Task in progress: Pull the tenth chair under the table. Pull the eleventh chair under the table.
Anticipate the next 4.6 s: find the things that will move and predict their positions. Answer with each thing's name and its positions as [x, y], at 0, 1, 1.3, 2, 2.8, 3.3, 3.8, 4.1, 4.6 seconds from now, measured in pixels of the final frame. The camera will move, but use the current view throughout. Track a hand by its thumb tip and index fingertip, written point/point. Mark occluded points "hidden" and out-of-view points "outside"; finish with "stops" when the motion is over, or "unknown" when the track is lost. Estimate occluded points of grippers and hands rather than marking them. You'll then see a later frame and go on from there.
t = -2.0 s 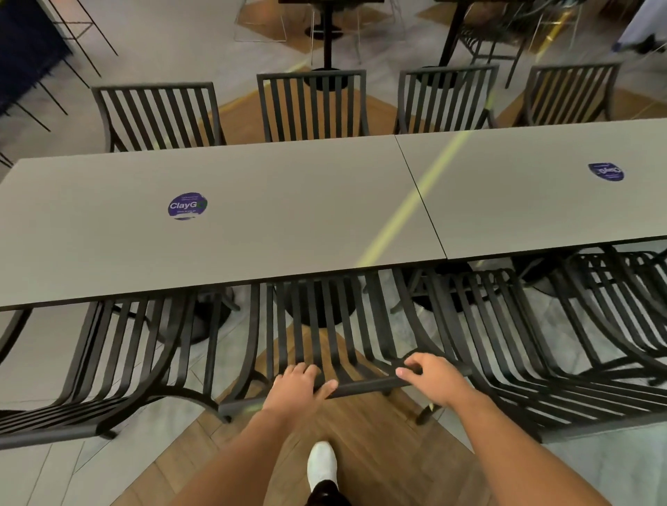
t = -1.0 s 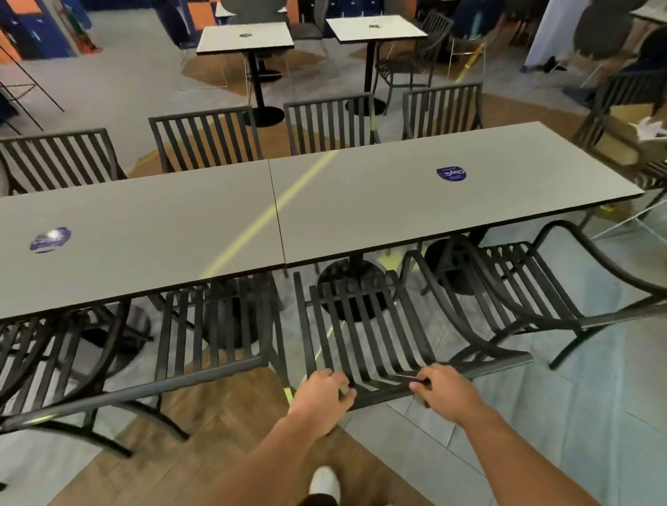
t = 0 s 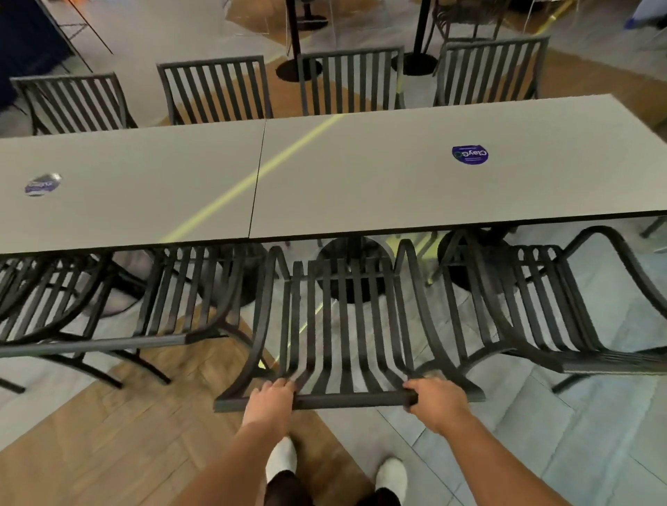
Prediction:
dark slatted armchair: [346, 334] [357, 314] [362, 308] [366, 311] [354, 306] stops
dark slatted armchair: [552, 303] [552, 303] [552, 303] [552, 303] [552, 303] [535, 314] [539, 314] [544, 306] [567, 294]
left hand: [285, 402]/[296, 383] [301, 350]/[312, 338] [315, 345]/[322, 330] [360, 347]/[351, 326] [566, 327]/[546, 318] [625, 376]/[605, 363] [588, 339]/[583, 341] [589, 316]/[585, 318] [619, 323]/[616, 323]
right hand: [404, 402]/[401, 381] [427, 345]/[407, 331] [441, 331]/[418, 321] [428, 343]/[431, 321] [654, 336]/[647, 336] outside outside outside outside

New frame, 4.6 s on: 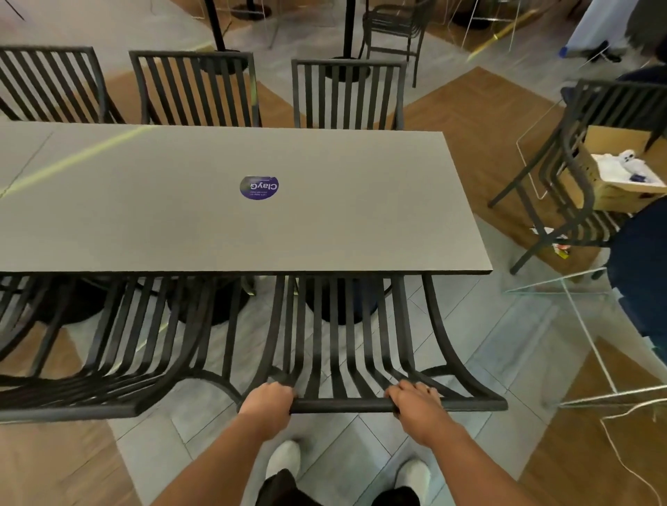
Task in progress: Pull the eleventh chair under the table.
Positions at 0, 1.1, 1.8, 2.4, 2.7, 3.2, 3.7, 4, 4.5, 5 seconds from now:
dark slatted armchair: [349, 344] [375, 234] stops
left hand: [287, 407]/[295, 403] [465, 347]/[450, 352] [520, 205]/[516, 220] [538, 135]/[535, 145] [518, 106]/[520, 114] [475, 65]/[477, 73] [402, 37]/[401, 46] [371, 43]/[371, 53] [372, 51]/[375, 62] [361, 58]/[364, 69]
right hand: [401, 410]/[385, 395] [557, 337]/[556, 331] [568, 208]/[560, 207] [559, 141]/[556, 145] [536, 111]/[532, 115] [495, 66]/[490, 69] [422, 21]/[418, 25] [393, 17]/[388, 22] [360, 20]/[354, 27] [333, 27]/[328, 34]

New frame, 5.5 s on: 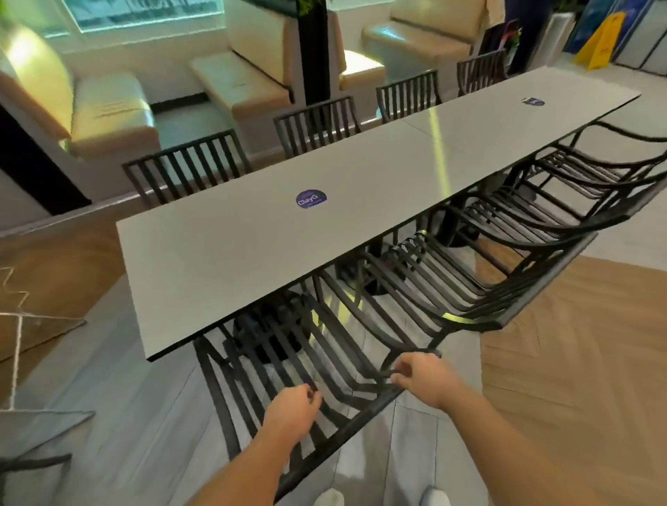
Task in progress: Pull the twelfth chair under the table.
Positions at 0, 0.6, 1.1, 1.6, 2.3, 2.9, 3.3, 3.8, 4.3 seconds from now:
dark slatted armchair: [302, 370] [313, 381] [312, 384] [304, 375] [302, 361] [302, 352] [312, 339] stops
dark slatted armchair: [448, 287] [448, 287] [448, 287] [448, 287] [448, 287] [448, 287] [448, 287] [478, 269] [479, 266]
left hand: [318, 389]/[315, 401] [341, 436]/[331, 438] [286, 485]/[298, 443] [262, 460]/[278, 422] [271, 422]/[278, 398] [360, 337]/[351, 340] [481, 311]/[474, 322] [524, 279]/[516, 287] [525, 263]/[519, 273]
right hand: [394, 377]/[396, 371] [399, 390]/[398, 374] [392, 396]/[388, 379] [373, 388]/[371, 367] [366, 358]/[364, 339] [392, 329]/[392, 322] [523, 299]/[521, 305] [583, 270]/[580, 275] [583, 249]/[571, 240]

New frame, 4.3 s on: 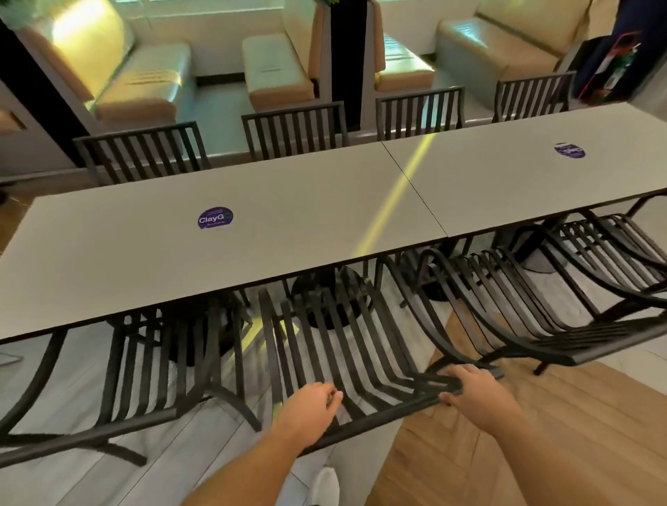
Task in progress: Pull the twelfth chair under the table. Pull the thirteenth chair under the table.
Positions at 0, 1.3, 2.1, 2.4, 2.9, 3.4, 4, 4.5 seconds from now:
dark slatted armchair: [349, 355] [355, 359] [351, 336] [352, 336] [356, 330] [364, 314] stops
left hand: [341, 390]/[338, 397] [313, 421]/[322, 397] [324, 377]/[323, 360] [334, 373]/[333, 356] [367, 363]/[352, 350] [498, 308]/[483, 306] [655, 331]/[632, 329] [643, 327]/[620, 324]
right hand: [440, 395]/[442, 372] [445, 381]/[440, 380] [442, 345]/[432, 341] [450, 340]/[440, 334] [443, 339]/[438, 327] [545, 309]/[541, 310] outside outside

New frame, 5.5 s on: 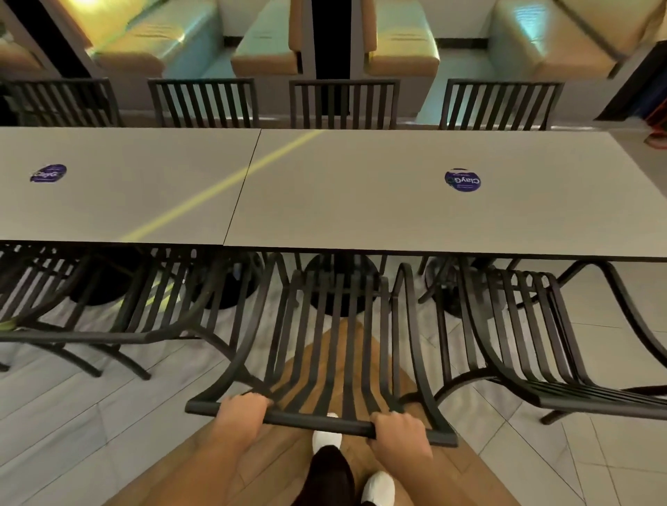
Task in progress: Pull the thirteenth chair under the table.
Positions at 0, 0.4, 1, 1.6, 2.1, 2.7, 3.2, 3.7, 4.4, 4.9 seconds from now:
dark slatted armchair: [339, 349] [342, 342] [341, 323] [344, 317] [366, 313] stops
dark slatted armchair: [537, 334] [537, 334] [537, 334] [537, 334] [537, 334] [516, 323] [508, 341] [503, 353] [495, 338] [499, 334]
left hand: [256, 409]/[272, 401] [268, 378]/[283, 374] [280, 357]/[294, 349] [368, 341]/[366, 330] [541, 399]/[531, 403] [651, 411]/[638, 394] [601, 410]/[596, 389] [578, 397]/[585, 379] [562, 359]/[571, 344] [583, 366]/[589, 346]
right hand: [369, 430]/[373, 428] [391, 394]/[380, 385] [393, 359]/[383, 352] [428, 342]/[433, 344] [628, 422]/[623, 417] outside outside outside outside outside

